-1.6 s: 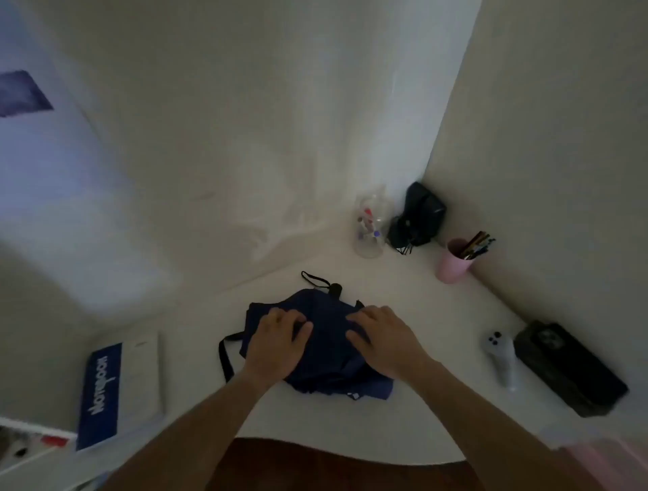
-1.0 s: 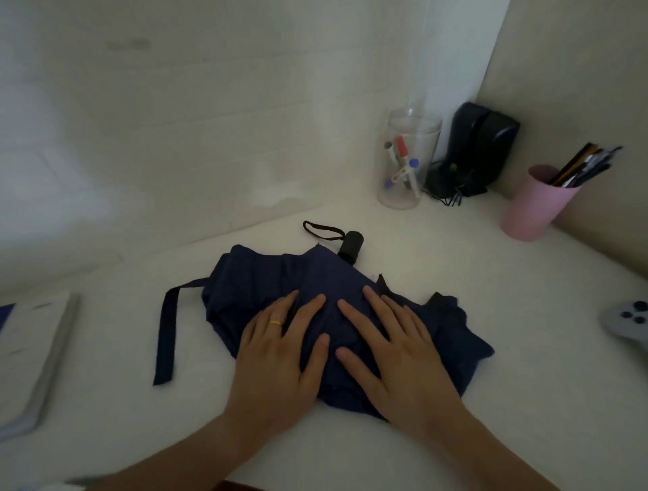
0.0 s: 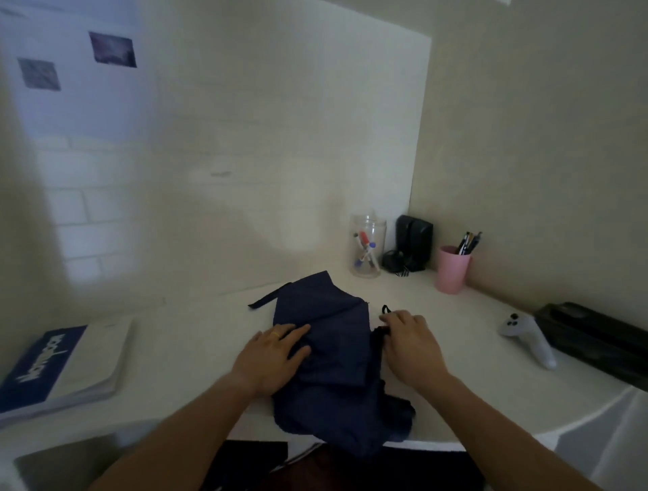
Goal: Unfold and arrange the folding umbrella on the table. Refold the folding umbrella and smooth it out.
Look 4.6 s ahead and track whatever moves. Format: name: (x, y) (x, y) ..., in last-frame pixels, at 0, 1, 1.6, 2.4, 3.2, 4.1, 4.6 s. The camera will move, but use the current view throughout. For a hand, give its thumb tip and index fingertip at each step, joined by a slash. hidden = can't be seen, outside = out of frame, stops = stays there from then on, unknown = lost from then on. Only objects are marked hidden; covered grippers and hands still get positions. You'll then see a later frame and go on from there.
navy blue folding umbrella: (334, 359) (342, 240) (364, 200) (420, 177) (365, 259) (320, 324) (332, 320)
left hand: (313, 347)/(306, 322) (309, 257)/(296, 211) (263, 181)/(261, 155) (264, 203)/(249, 174) (225, 248)/(245, 263) (238, 363)/(240, 370) (247, 370)/(250, 372)
right hand: (389, 334)/(383, 317) (375, 284)/(357, 308) (397, 249)/(383, 268) (414, 239)/(406, 270) (392, 282)/(376, 300) (327, 298)/(360, 273) (322, 346)/(342, 312)

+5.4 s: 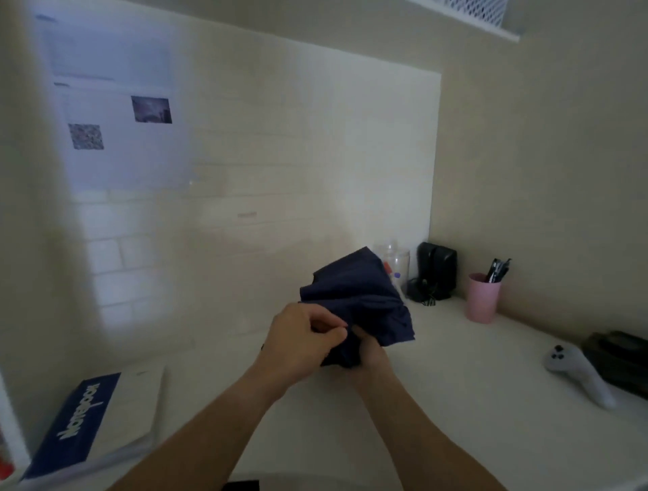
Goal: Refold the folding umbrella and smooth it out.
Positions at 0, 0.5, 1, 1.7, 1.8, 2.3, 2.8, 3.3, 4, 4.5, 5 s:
navy blue folding umbrella: (356, 302) (364, 363) (376, 402) (368, 403) (370, 405) (365, 392) (358, 375) (365, 384) (361, 383) (359, 385) (361, 377)
left hand: (344, 330)/(347, 326) (384, 434)/(385, 424) (386, 480)/outside outside outside (315, 425)/(313, 394) (324, 398)/(314, 365) (346, 402)/(311, 377) (333, 405)/(309, 375) (345, 424)/(335, 421) (346, 386)/(345, 376)
right hand: (351, 324)/(336, 321) (395, 397)/(387, 402) outside outside outside (383, 365)/(387, 355) (384, 388)/(376, 367) (421, 411)/(432, 377) (385, 428)/(396, 425) (379, 426)/(381, 420) (391, 423)/(394, 418)

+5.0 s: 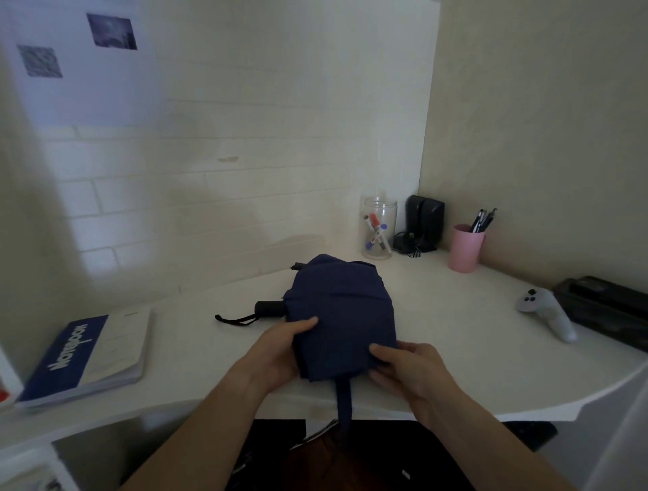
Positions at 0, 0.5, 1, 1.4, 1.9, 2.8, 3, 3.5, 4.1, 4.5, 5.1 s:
navy blue folding umbrella: (340, 314) (336, 312) (339, 322) (337, 323) (328, 323) (332, 327) (336, 328) (336, 328) (338, 333) stops
left hand: (325, 322)/(325, 314) (332, 326)/(322, 302) (317, 348)/(321, 312) (314, 381)/(332, 356) (307, 352)/(305, 343) (279, 273)/(284, 275) (301, 273)/(307, 280) (297, 276)/(307, 282) (303, 344)/(307, 356) (299, 347)/(307, 357) (306, 369)/(309, 386)
right hand: (366, 353)/(369, 350) (364, 336)/(389, 309) (365, 376)/(353, 346) (355, 283)/(369, 256) (358, 278)/(348, 267) (385, 308)/(383, 295) (370, 305)/(369, 306) (384, 297)/(388, 290) (379, 340)/(375, 313) (387, 333)/(383, 314) (394, 380)/(391, 348)

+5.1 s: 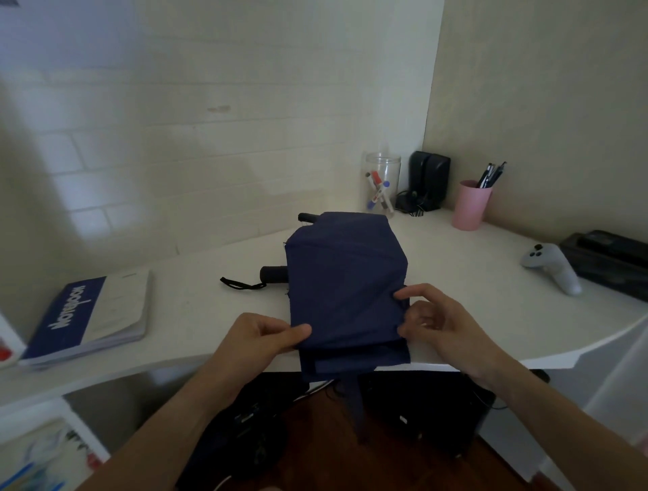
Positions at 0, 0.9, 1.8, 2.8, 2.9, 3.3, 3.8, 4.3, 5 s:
navy blue folding umbrella: (347, 291) (347, 287) (344, 268) (339, 273) (337, 275) (338, 277) (338, 281) (340, 282) (337, 277)
left hand: (310, 323)/(313, 339) (351, 319)/(367, 304) (335, 327)/(346, 291) (317, 327)/(327, 304) (319, 327)/(315, 303) (325, 312)/(304, 269) (313, 327)/(315, 299) (322, 334)/(337, 307) (320, 334)/(335, 305)
right hand: (399, 333)/(396, 301) (388, 352)/(385, 351) (361, 318)/(354, 282) (378, 257)/(378, 245) (382, 277)/(382, 263) (388, 303)/(384, 295) (368, 299)/(359, 284) (361, 296)/(356, 289) (357, 247)/(359, 241)

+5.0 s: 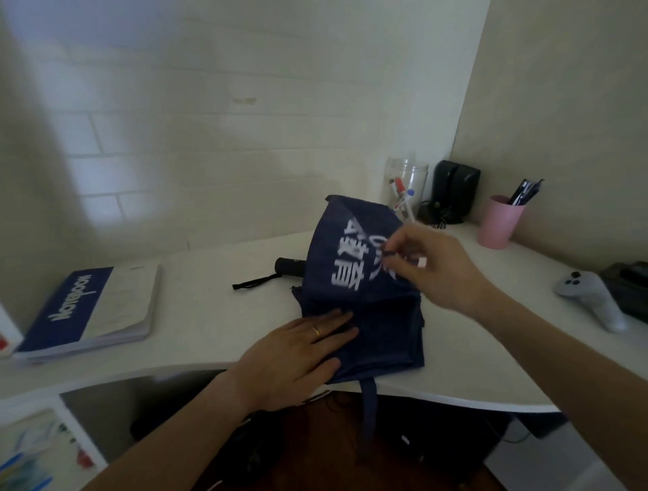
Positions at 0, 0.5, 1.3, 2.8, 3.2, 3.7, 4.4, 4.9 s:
navy blue folding umbrella: (360, 292) (368, 299) (362, 299) (369, 323) (368, 321) (363, 327) (373, 332) (371, 317)
left hand: (337, 354)/(355, 322) (331, 301)/(304, 289) (313, 299)/(322, 292) (318, 357)/(316, 374) (322, 359)/(320, 374) (328, 316)/(302, 294) (333, 411)/(331, 389) (348, 336)/(340, 351)
right hand: (386, 261)/(388, 255) (389, 357)/(375, 339) (420, 306)/(416, 290) (399, 264)/(396, 246) (399, 269)/(398, 258) (406, 342)/(412, 334) (410, 350)/(398, 319) (399, 343)/(390, 314)

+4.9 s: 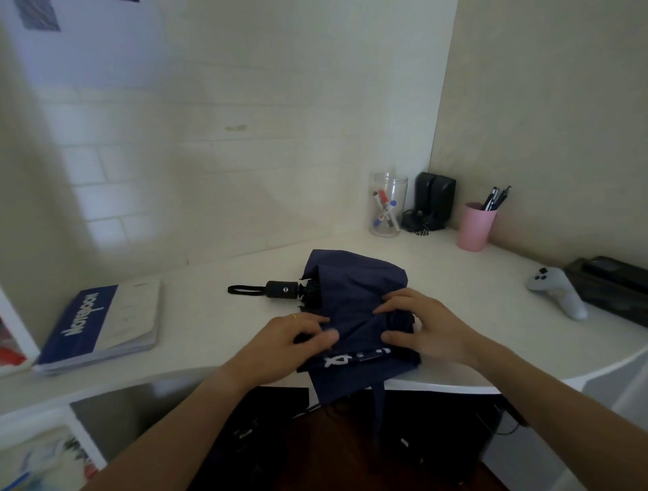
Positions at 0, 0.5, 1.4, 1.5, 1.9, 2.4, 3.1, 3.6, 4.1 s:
navy blue folding umbrella: (357, 316) (361, 317) (359, 318) (358, 318) (357, 319) (357, 318) (358, 317) (360, 311) (354, 296)
left hand: (336, 333)/(330, 348) (329, 309)/(333, 297) (334, 361)/(321, 303) (337, 373)/(325, 308) (332, 368)/(332, 326) (331, 382)/(334, 342) (323, 336)/(318, 341) (349, 382)/(346, 321) (339, 332)/(343, 303)
right hand: (383, 338)/(374, 313) (382, 356)/(383, 323) (413, 337)/(410, 319) (412, 343)/(407, 316) (397, 340)/(404, 327) (419, 345)/(415, 348) (386, 373)/(382, 364) (394, 365)/(399, 369) (367, 322)/(359, 301)

